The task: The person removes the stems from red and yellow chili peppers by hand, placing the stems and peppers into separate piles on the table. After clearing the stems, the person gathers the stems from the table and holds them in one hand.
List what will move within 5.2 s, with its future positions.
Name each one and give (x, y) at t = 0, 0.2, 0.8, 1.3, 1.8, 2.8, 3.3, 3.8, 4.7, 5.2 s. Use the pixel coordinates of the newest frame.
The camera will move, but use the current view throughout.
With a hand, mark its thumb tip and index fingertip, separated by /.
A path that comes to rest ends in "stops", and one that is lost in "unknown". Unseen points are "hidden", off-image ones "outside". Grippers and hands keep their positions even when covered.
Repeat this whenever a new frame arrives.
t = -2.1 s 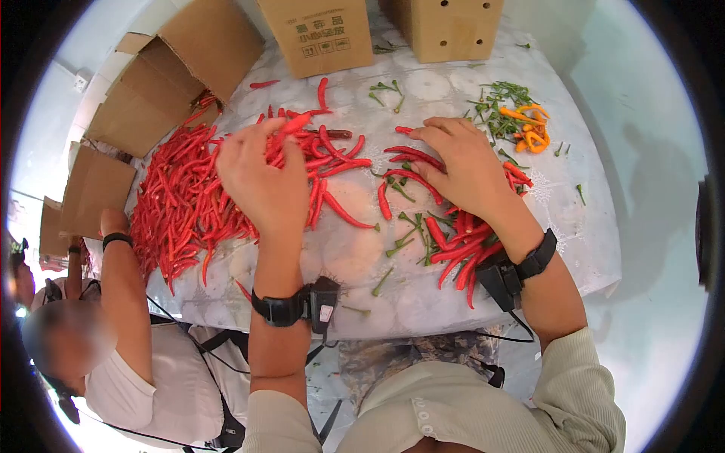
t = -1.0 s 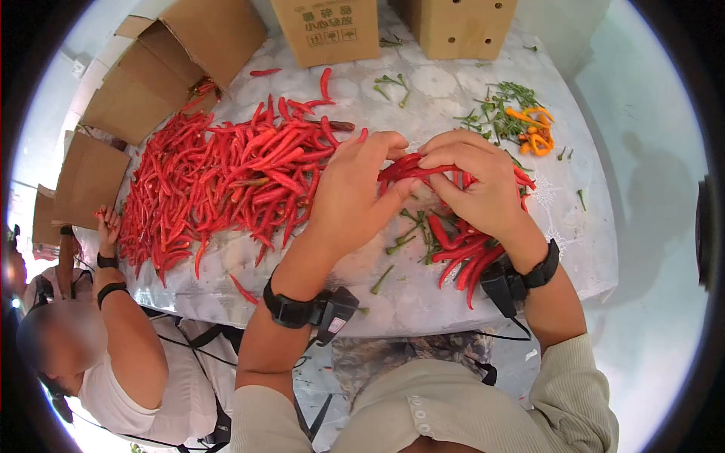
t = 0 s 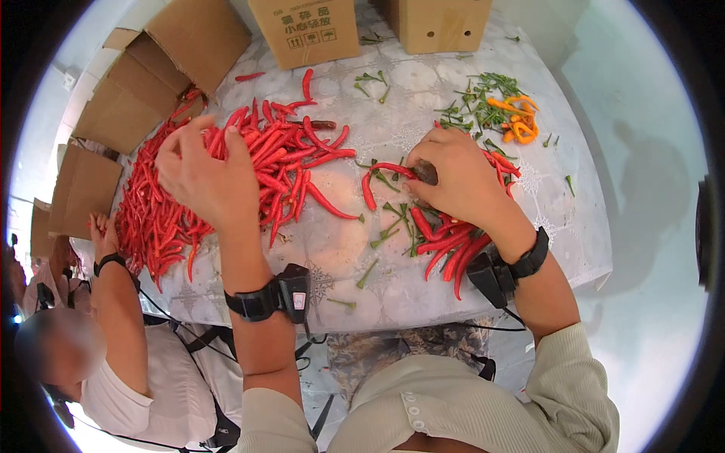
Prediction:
curved red chili pepper: (393, 170) (394, 166) (409, 137) (415, 131) (430, 126) (448, 112) (440, 117) (419, 148) hidden hidden
short red chili pepper: (368, 190) (368, 190) (311, 183) hidden hidden hidden hidden hidden hidden hidden
long red chili pepper: (328, 205) (328, 205) (328, 205) (310, 221) (289, 203) hidden hidden hidden hidden hidden
thin red chili pepper: (227, 284) (227, 284) hidden hidden hidden hidden (238, 304) hidden hidden hidden
small heap of red chilies: (455, 236) (455, 236) (455, 236) (455, 236) (455, 236) (455, 236) (455, 236) (455, 236) (452, 201) (435, 197)
left hand: (219, 123)/(196, 121) (297, 132)/(278, 134) (315, 192)/(302, 171) (322, 177)/(326, 148) (255, 151)/(257, 138) (247, 209)/(254, 199) (241, 309)/(230, 296) (305, 161)/(299, 148) (301, 145)/(283, 120) (413, 252)/(415, 196)
right hand: (413, 180)/(419, 169) (416, 170)/(421, 163) (428, 153)/(434, 149) (433, 144)/(438, 136) (444, 140)/(451, 133) (468, 124)/(473, 114) (462, 128)/(468, 121) (434, 147)/(435, 135) (451, 172)/(453, 135) (496, 211)/(493, 181)

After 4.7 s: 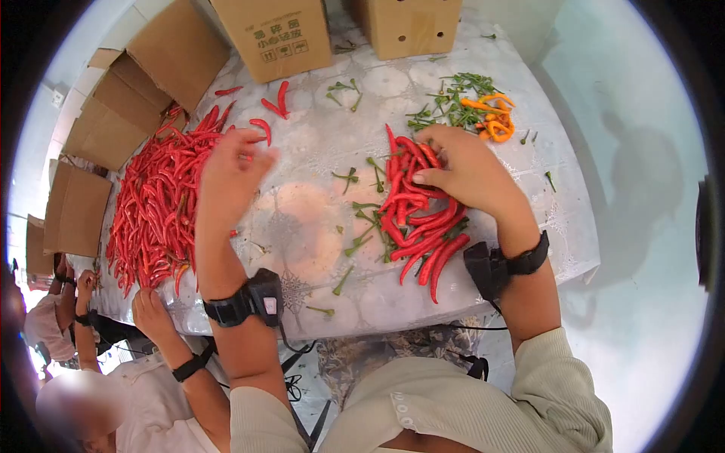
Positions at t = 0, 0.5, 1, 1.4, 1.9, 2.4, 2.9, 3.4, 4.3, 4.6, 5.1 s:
small heap of red chilies: (421, 206) (403, 203) (365, 161) (362, 179) stops
handful of red chilies: hidden hidden hidden (299, 156) (361, 165) (313, 142) (320, 157) (342, 175) (347, 181) (329, 156) (313, 154)
green chili stem: hidden hidden hidden hidden hidden hidden hidden (385, 171) (388, 166) (448, 109) hidden
left hand: (273, 159)/(256, 136) (385, 258)/(384, 203) (346, 196)/(338, 163) (315, 159)/(307, 145) (353, 174)/(350, 153) (321, 150)/(324, 146) (349, 160)/(340, 153) (368, 188)/(360, 170) (370, 190)/(365, 176) (330, 147)/(340, 145) (347, 158)/(331, 149)
right hand: (421, 176)/(422, 140) (470, 212)/(466, 183) (451, 220)/(451, 185) (427, 202)/(426, 190) (382, 167)/(383, 151) (410, 167)/(413, 157) (394, 158)/(392, 147) (378, 178)/(377, 166) (381, 162)/(377, 168) (431, 113)/(432, 109) (388, 169)/(396, 162)

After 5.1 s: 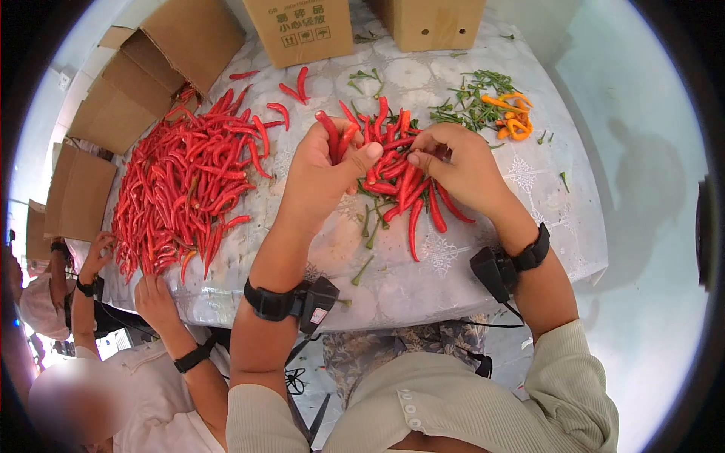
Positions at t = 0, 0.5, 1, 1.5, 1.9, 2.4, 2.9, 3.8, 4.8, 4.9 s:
handful of red chilies: (340, 138) (348, 142) (308, 131) (351, 148) (369, 157) (368, 162) (356, 148) (371, 161) (209, 149) hidden
green chili stem: hidden hidden hidden hidden (430, 138) (426, 143) (470, 100) hidden hidden hidden
left hand: (377, 144)/(359, 135) (363, 140)/(359, 144) (347, 129)/(334, 129) (382, 147)/(380, 141) (397, 160)/(403, 156) (400, 168)/(402, 157) (367, 139)/(382, 147) (407, 169)/(390, 157) (208, 155)/(182, 139) (216, 148)/(188, 124)
right hand: (413, 159)/(421, 152) (411, 166)/(409, 150) (411, 170)/(413, 161) (400, 167)/(402, 156) (411, 145)/(407, 145) (410, 148)/(407, 154) (469, 101)/(458, 106) (416, 141)/(421, 144) (419, 195)/(419, 176) (418, 189)/(420, 169)

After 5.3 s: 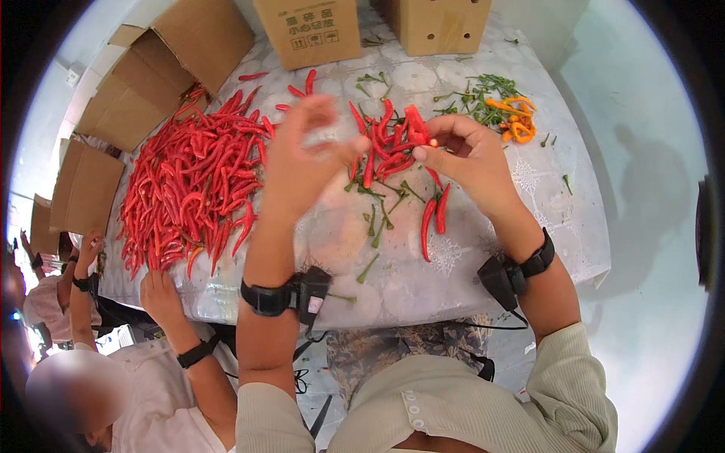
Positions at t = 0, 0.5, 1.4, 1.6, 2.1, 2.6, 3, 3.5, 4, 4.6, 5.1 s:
few red chilies: (417, 127) (369, 129) (279, 144) (279, 144) (279, 144) (279, 144) (279, 144) hidden hidden hidden hidden
small red chili pepper: hidden hidden (354, 148) (346, 149) (384, 156) (389, 163) (392, 161) (270, 135) hidden hidden hidden
green chili stem: hidden hidden hidden hidden (409, 149) (412, 155) (414, 154) (475, 103) hidden hidden hidden
plump red chili pepper: hidden hidden hidden hidden hidden hidden hidden (386, 119) (386, 119) (376, 120) (310, 115)
left hand: (365, 143)/(330, 101) (398, 145)/(398, 141) (358, 151)/(341, 141) (354, 152)/(340, 143) (393, 159)/(391, 150) (405, 168)/(405, 161) (405, 164)/(405, 159) (289, 120)/(283, 114) (335, 135)/(325, 113) (374, 134)/(376, 133) (328, 126)/(327, 121)
right hand: (418, 153)/(420, 133) (401, 171)/(391, 127) (403, 162)/(409, 159) (413, 150)/(414, 145) (406, 157)/(409, 143) (411, 158)/(413, 156) (413, 145)/(410, 151) (470, 106)/(476, 99) (397, 159)/(381, 140) (408, 152)/(402, 145) (394, 118)/(394, 115)

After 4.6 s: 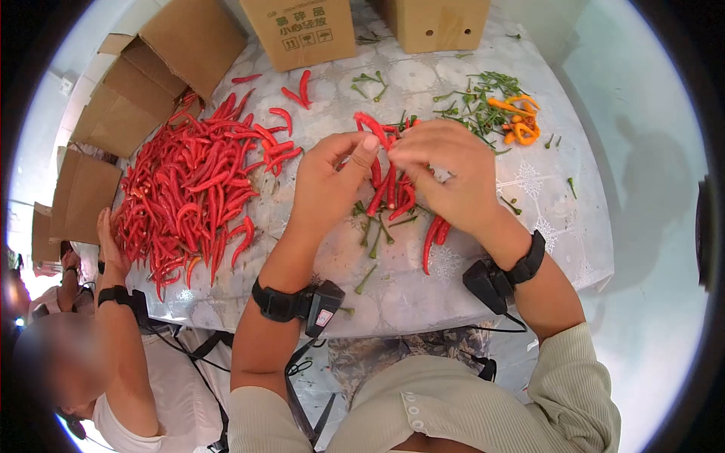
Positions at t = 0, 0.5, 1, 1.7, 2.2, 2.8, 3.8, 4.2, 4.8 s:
plump red chili pepper: (372, 127) (303, 121) (330, 131) (373, 148) (382, 155) (388, 162) (359, 138) (234, 129) hidden
left hand: (370, 142)/(373, 139) (322, 132)/(321, 126) (351, 134)/(360, 140) (388, 164)/(388, 157) (394, 174)/(396, 159) (394, 181)/(399, 168) (362, 151)/(363, 144) (249, 131)/(244, 127) (324, 137)/(308, 136)
right hand: (405, 161)/(399, 154) (391, 123)/(391, 119) (385, 122)/(389, 123) (397, 150)/(397, 155) (399, 148)/(401, 157) (404, 152)/(404, 165) (427, 118)/(426, 122) (442, 131)/(432, 117) (423, 161)/(413, 152)

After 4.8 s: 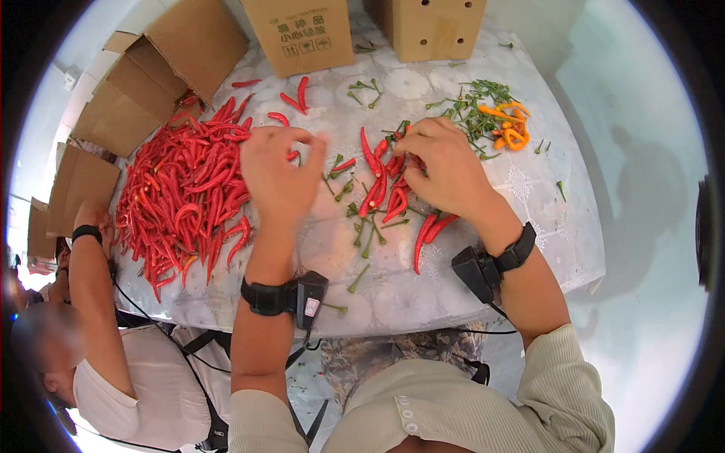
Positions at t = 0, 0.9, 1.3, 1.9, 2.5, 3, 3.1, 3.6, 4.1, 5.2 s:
dark red chilies: hidden (382, 193) (384, 191) (360, 174) (253, 135) hidden hidden hidden hidden hidden
bunch of slender red chilies: hidden hidden hidden hidden (365, 176) (370, 182) (371, 181) (388, 204) (358, 158) (239, 140)
small red chili with stem: hidden hidden hidden (435, 148) (411, 151) (384, 156) (392, 159) (417, 131) (378, 158) hidden
left hand: (321, 140)/(305, 139) (371, 203)/(365, 191) (385, 209)/(367, 190) (358, 182)/(350, 172) (253, 142)/(236, 138) (360, 188)/(368, 153) (358, 191)/(367, 163) (367, 204)/(377, 190) (360, 149)/(368, 141) (256, 132)/(232, 120)
right hand: (415, 165)/(405, 156) (428, 189)/(420, 175) (432, 176)/(427, 164) (441, 152)/(430, 147) (418, 157)/(408, 149) (400, 163)/(389, 152) (402, 163)/(396, 153) (413, 138)/(415, 128) (379, 163)/(378, 151) (450, 165)/(466, 152)

